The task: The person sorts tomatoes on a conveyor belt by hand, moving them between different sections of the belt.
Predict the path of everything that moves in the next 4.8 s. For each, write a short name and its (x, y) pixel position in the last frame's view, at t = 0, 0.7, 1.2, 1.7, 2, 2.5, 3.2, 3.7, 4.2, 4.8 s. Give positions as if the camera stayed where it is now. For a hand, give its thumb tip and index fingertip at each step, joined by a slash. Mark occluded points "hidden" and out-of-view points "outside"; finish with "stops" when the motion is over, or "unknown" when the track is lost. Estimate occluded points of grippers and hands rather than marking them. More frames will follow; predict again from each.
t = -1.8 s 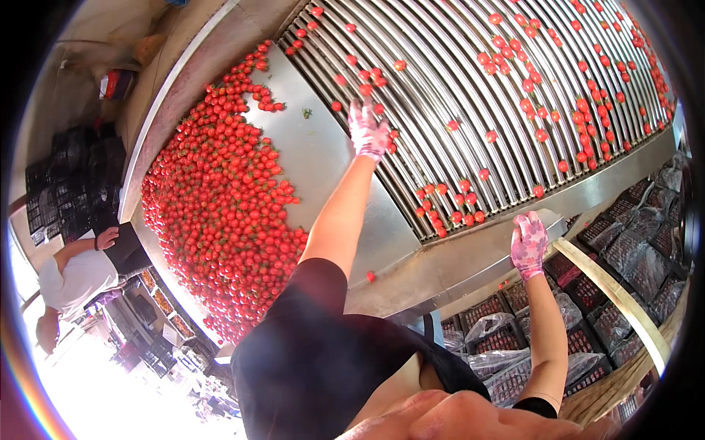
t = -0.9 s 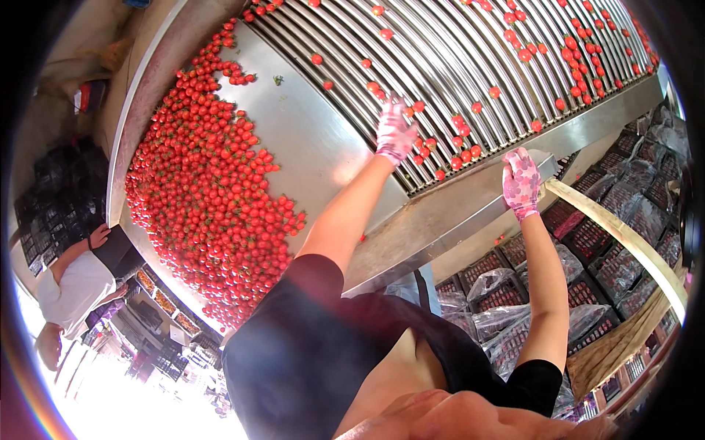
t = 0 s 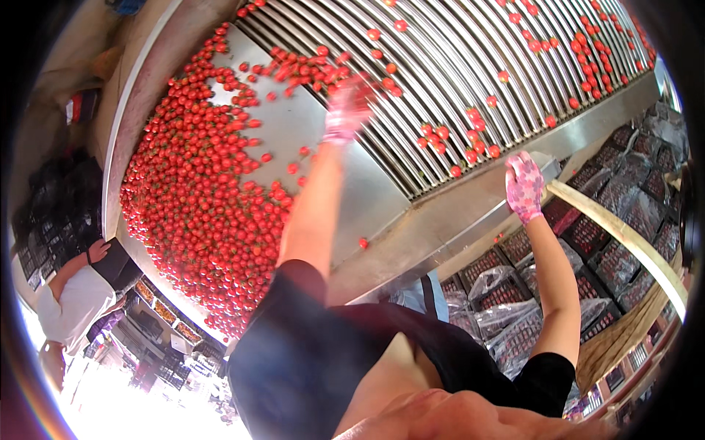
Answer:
red cherry tomato: hidden hidden hidden hidden hidden hidden (505, 187) (514, 178) (506, 172) (525, 236)
red cherry tomato with green stem: hidden hidden hidden hidden hidden hidden hidden (360, 88) (440, 126) hidden
left hand: (371, 115)/(360, 93) (309, 94)/(287, 78) (371, 65)/(359, 45) (300, 34)/(289, 32) (360, 99)/(351, 92) (416, 175)/(413, 174) (422, 169)/(416, 145) (373, 97)/(369, 90) (425, 117)/(452, 138) (438, 175)/(438, 174)
right hand: (511, 170)/(510, 163) (518, 180)/(516, 170) (522, 181)/(521, 174) (524, 185)/(522, 177) (520, 181)/(519, 174) (514, 171)/(512, 163) (493, 179)/(494, 171) (503, 168)/(507, 166) (498, 162)/(503, 154) (528, 234)/(527, 223)

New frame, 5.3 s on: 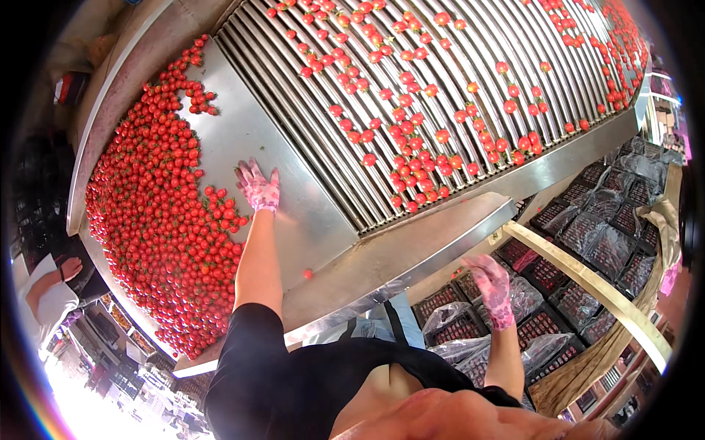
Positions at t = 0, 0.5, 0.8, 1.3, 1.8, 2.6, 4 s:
right hand: (472, 269)/(468, 260) (389, 109)/(376, 85) (360, 12)/outside (369, 25)/(374, 4) outside (442, 8)/(443, 0) (454, 152)/(455, 124)

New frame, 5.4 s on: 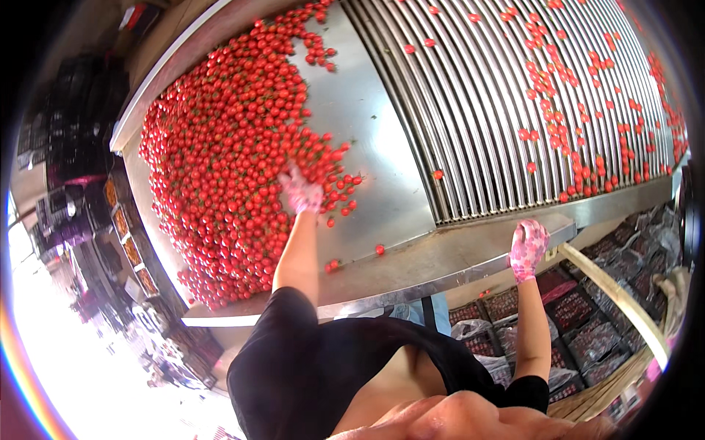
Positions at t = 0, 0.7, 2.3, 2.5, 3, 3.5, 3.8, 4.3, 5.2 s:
left hand: (316, 181)/(299, 159) (358, 211)/(349, 185) (312, 145)/(299, 129) (306, 140)/(292, 126) (307, 143)/(293, 128) unknown
right hand: (520, 228)/(523, 223) (520, 233)/(522, 231) (514, 235)/(515, 230) (475, 194)/(470, 186) (415, 81)/(405, 61) (370, 60)/(358, 50) outside (444, 135)/(438, 116) (521, 220)/(525, 215)

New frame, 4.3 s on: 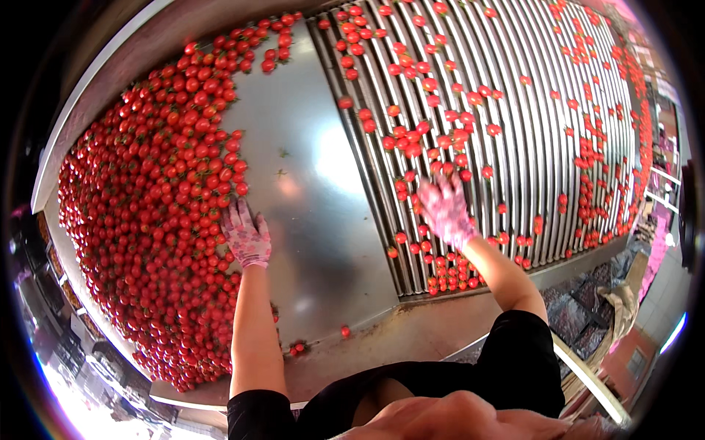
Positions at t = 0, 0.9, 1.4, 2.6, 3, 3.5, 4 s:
left hand: (259, 216)/(240, 197) (246, 207)/(229, 189) (462, 224)/(470, 209) (500, 266)/(499, 244) (495, 259)/(492, 256) (489, 213)/(483, 201) (464, 225)/(462, 220)
right hand: (424, 209)/(420, 186) (493, 296)/(497, 290) (493, 293)/(495, 291) stops

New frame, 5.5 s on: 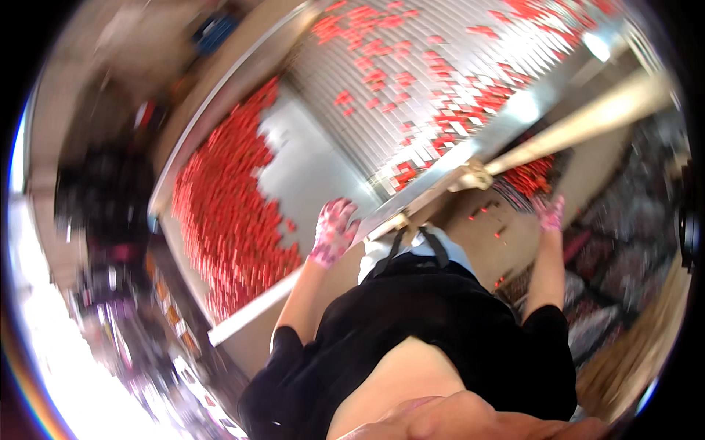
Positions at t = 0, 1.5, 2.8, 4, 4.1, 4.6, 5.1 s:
left hand: (358, 222)/(356, 208) (308, 243)/(306, 245) (298, 193)/(283, 192) (283, 171)/(268, 173) (284, 172)/(269, 174) stops
right hand: (562, 194)/(548, 195) (409, 180)/(416, 181) (447, 174)/(449, 174) (327, 149)/(320, 141) (308, 133)/(299, 126) (288, 86)/(283, 74) (346, 118)/(341, 116)

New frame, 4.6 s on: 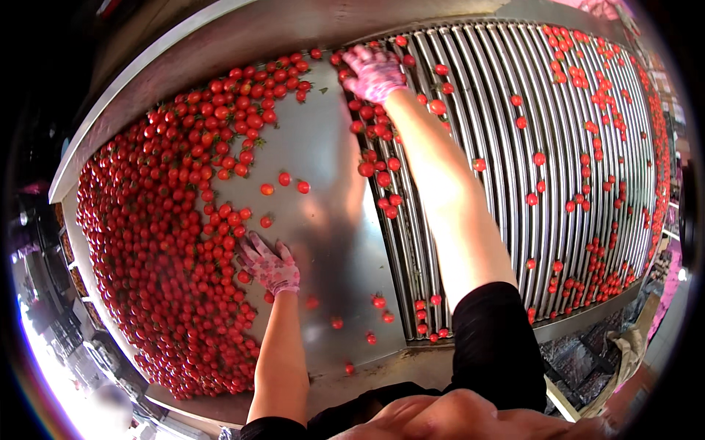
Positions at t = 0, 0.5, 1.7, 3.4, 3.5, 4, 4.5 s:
orange-red cherry tomato: hidden hidden (417, 174) (488, 357) (486, 350) (487, 352) hidden
left hand: (277, 242)/(250, 232) (278, 245)/(249, 234) (278, 241)/(251, 232) (457, 265)/(466, 247) (465, 256)/(469, 240) (418, 302)/(425, 293) (455, 324)/(457, 319)
right hand: (347, 80)/(349, 52) (429, 227)/(423, 216) (403, 185)/(400, 180) (486, 354)/(492, 349) (485, 347)/(491, 342) (487, 349)/(495, 341) (488, 350)/(496, 346)

